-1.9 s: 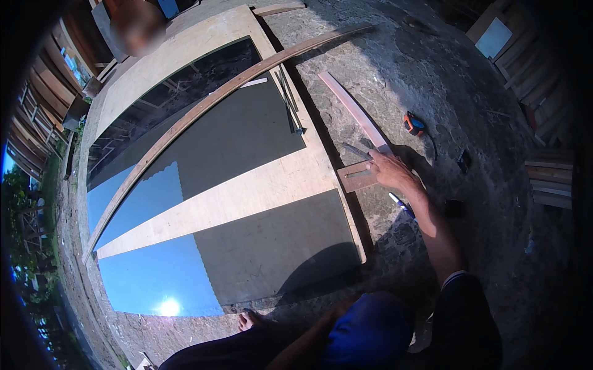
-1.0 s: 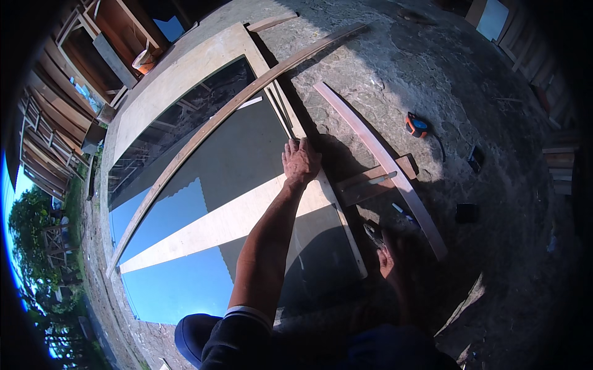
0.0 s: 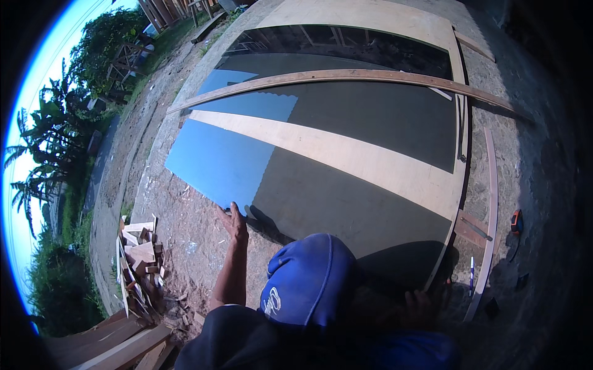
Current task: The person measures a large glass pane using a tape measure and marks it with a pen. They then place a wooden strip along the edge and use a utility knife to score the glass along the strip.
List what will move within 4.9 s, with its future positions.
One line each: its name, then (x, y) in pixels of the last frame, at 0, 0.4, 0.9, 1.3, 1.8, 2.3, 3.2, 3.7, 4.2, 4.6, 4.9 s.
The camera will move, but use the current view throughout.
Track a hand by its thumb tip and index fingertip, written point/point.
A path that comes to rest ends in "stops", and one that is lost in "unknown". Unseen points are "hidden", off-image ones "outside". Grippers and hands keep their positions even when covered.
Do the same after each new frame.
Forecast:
narrow tinted glass pane: (296, 190) (286, 181) (304, 190) (311, 191) (304, 190) stops
left hand: (233, 203)/(220, 202) (230, 198)/(220, 196) (230, 191)/(224, 191) (236, 191)/(224, 192) (241, 164)/(219, 161) (291, 161)/(288, 141) (313, 230)/(318, 233) (294, 325)/(307, 303) (267, 299)/(262, 292) outside (499, 355)/(486, 368)
right hand: (400, 308)/(410, 295) (407, 304)/(422, 289) (411, 292)/(434, 268) (409, 292)/(432, 263) (437, 275)/(456, 248) (459, 252)/(467, 234) (439, 350)/(441, 347) outside outside unknown

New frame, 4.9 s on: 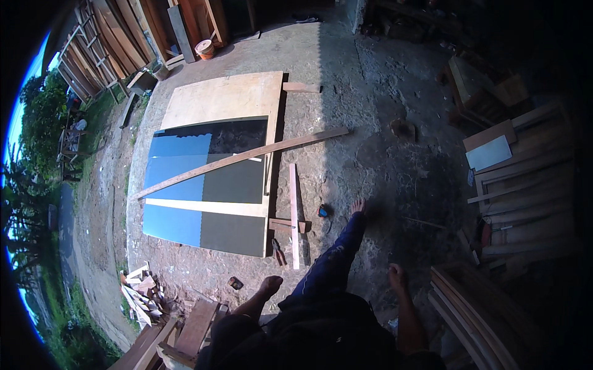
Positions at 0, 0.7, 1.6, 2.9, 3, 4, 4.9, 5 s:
long wooden strip: (239, 157) (239, 157) (251, 150) (255, 101) (255, 101) (247, 99) stops
long tinted glass pane: (208, 139) (208, 139) (208, 139) (208, 139) (208, 139) (220, 141) (228, 143) (231, 141)
left hand: (281, 280)/(277, 285) (325, 194)/(324, 198) (287, 155)/(290, 162) (286, 101)/(287, 105) (287, 101)/(287, 105) (264, 149)/(254, 155) (283, 146)/(270, 152) (284, 147)/(272, 151)
right hand: (390, 268)/(391, 265) (397, 157)/(396, 157) (337, 145)/(329, 134) (338, 111)/(336, 102) (338, 109)/(335, 101) (253, 139)/(245, 135) (264, 136)/(256, 131) unknown

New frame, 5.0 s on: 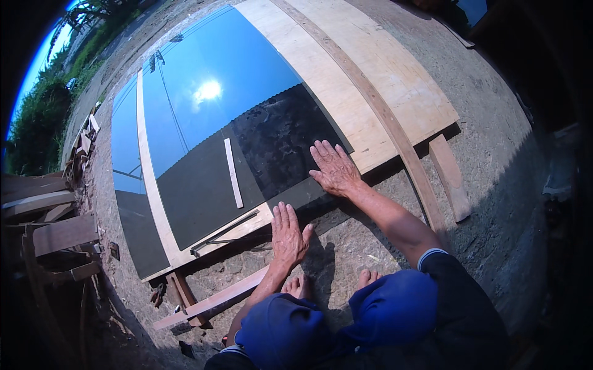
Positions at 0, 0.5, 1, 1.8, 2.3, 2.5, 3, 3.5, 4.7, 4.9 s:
long tinted glass pane: (259, 111) (264, 119) (276, 128) (284, 129) (283, 120) (282, 122) (307, 126) (329, 96) (351, 87) (354, 80)
left hand: (309, 225)/(287, 205) (290, 224)/(290, 222) (300, 233)/(306, 232) (305, 218)/(309, 216) (306, 216)/(310, 211) (307, 218)/(310, 210) (342, 202)/(347, 204) (386, 160)/(374, 180) (321, 95)/(322, 104) (316, 78)/(320, 87)

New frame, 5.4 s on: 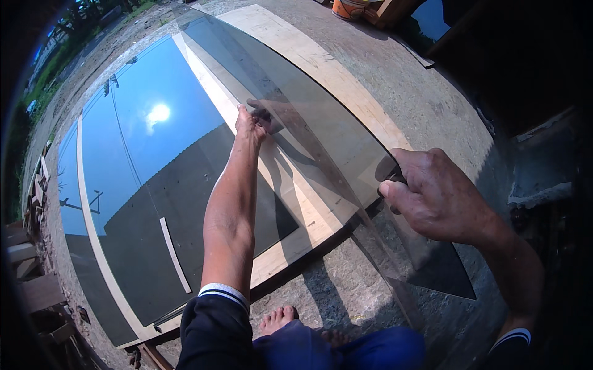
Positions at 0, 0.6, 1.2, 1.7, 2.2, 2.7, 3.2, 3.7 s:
long tinted glass pane: (310, 125) (296, 142) outside hidden hidden hidden hidden hidden
left hand: (238, 105)/(258, 110) (247, 127)/(269, 128) outside unknown
right hand: (390, 184)/(400, 185) (442, 289)/(443, 275) unknown

